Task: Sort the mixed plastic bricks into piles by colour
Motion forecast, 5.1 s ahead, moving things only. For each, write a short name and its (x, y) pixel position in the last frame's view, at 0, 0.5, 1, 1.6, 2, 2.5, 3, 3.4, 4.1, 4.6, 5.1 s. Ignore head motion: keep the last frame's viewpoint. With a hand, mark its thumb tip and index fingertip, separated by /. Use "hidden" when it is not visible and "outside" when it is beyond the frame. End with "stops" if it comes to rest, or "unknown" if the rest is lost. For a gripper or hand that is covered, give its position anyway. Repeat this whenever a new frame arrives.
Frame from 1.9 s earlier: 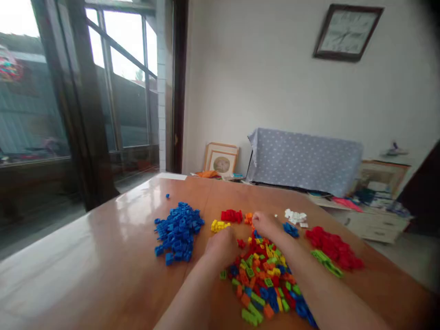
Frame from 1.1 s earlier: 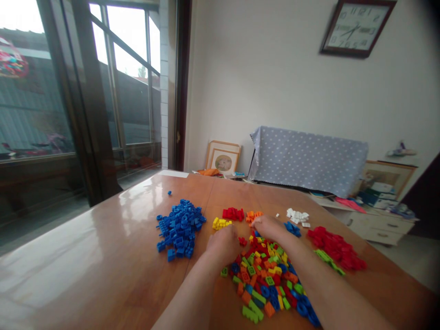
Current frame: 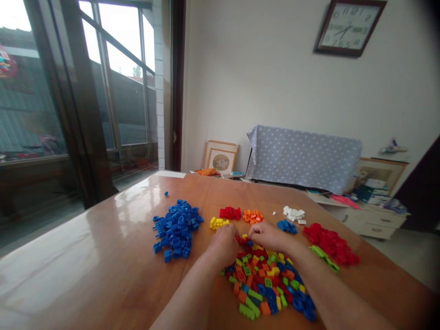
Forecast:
left hand: (235, 242)/(237, 239) (234, 245)/(239, 240) (238, 245)/(240, 245) (236, 243)/(241, 245) (234, 245)/(240, 244) (233, 243)/(237, 239) (241, 250)/(237, 241) (240, 245)/(238, 242) (236, 243)/(243, 243) (240, 240)/(246, 240) (240, 245)/(249, 242)
right hand: (255, 239)/(255, 243) (245, 242)/(244, 242) (257, 223)/(256, 224) (254, 214)/(252, 213) (252, 229)/(250, 230) (238, 250)/(244, 253) (254, 219)/(254, 223) (263, 219)/(260, 222) (263, 246)/(253, 246) (276, 235)/(269, 236) (270, 233)/(269, 238)

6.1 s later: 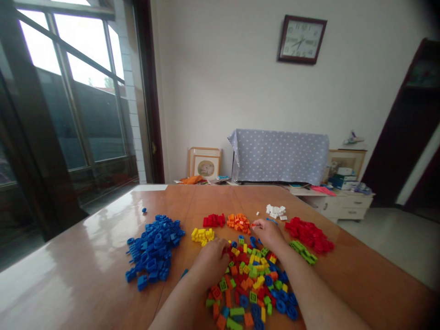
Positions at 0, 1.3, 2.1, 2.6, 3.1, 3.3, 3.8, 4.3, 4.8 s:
left hand: (225, 256)/(230, 253) (225, 255)/(230, 254) (225, 255)/(230, 252) (224, 253)/(229, 253) (220, 247)/(225, 250) (217, 245)/(222, 244) (216, 246)/(221, 246) (219, 247)/(224, 246) (221, 246)/(223, 247)

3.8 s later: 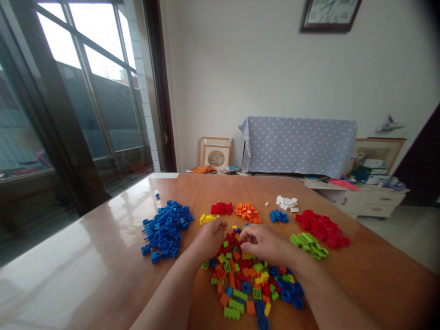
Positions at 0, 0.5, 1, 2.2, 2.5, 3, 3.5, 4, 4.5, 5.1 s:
left hand: (222, 231)/(227, 232) (225, 232)/(229, 231) (226, 232)/(229, 232) (226, 234)/(231, 235) (227, 233)/(230, 234) (227, 233)/(230, 235) (228, 232)/(228, 237) (230, 232)/(228, 237) (228, 233)/(228, 238) (229, 238)/(233, 238)
right hand: (246, 246)/(243, 246) (254, 224)/(253, 223) (261, 218)/(258, 214) (254, 273)/(249, 269) (251, 273)/(249, 269) (253, 264)/(251, 262) (262, 219)/(263, 221) (261, 218)/(260, 218) (261, 219)/(260, 220) (260, 270)/(259, 264)

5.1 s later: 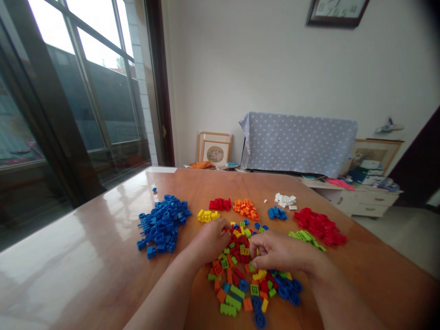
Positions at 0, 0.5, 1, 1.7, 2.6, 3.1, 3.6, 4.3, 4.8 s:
small orange brick: hidden hidden hidden hidden (242, 231) (258, 209) hidden hidden hidden
left hand: (227, 235)/(231, 234) (226, 233)/(231, 234) (226, 233)/(230, 234) (227, 233)/(231, 233) (241, 234)/(243, 233) (229, 217)/(226, 218) (230, 218)/(227, 221) (236, 236)/(239, 235) (232, 230)/(236, 231)
right hand: (258, 266)/(257, 260) (258, 266)/(259, 259) (265, 268)/(268, 266) (259, 267)/(263, 267) (245, 237)/(245, 237) (259, 212)/(257, 210) (262, 214)/(258, 209) (256, 238)/(254, 238) (252, 271)/(252, 267)

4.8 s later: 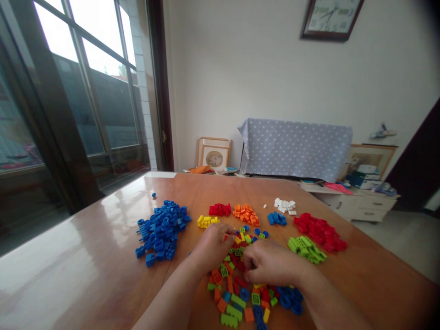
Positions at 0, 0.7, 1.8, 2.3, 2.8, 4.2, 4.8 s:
left hand: (233, 237)/(237, 237) (232, 234)/(235, 240) (218, 229)/(224, 230) (226, 240)/(232, 242) (214, 235)/(217, 236) (224, 242)/(230, 244) (239, 242)/(243, 239)
right hand: (253, 279)/(253, 275) (259, 220)/(257, 220) (256, 237)/(249, 239) (253, 253)/(247, 258) (261, 244)/(259, 245) (257, 241)/(256, 241) (240, 239)/(243, 242)

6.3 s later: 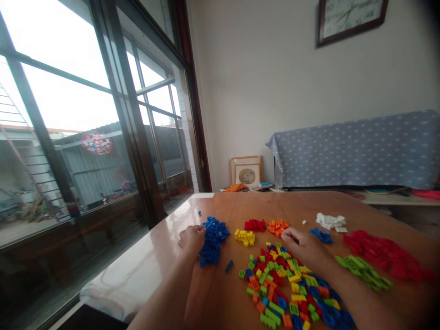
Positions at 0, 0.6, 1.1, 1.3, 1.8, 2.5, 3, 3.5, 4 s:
small blue brick: hidden hidden hidden hidden hidden hidden hidden (275, 245) (228, 231)
left hand: (204, 227)/(203, 228) (229, 262)/(230, 262) (240, 257)/(245, 255) (249, 258)/(255, 255) (268, 260)/(269, 265) (274, 266)/(278, 266) (275, 257)/(276, 259) (279, 248)/(277, 250) (230, 223)/(228, 227)
right hand: (284, 236)/(285, 243) (287, 233)/(287, 239) (289, 231)/(290, 238) (288, 232)/(288, 238) (284, 236)/(287, 244) (281, 243)/(282, 248) (280, 242)/(281, 250) (281, 245)/(277, 245) (282, 242)/(280, 242)

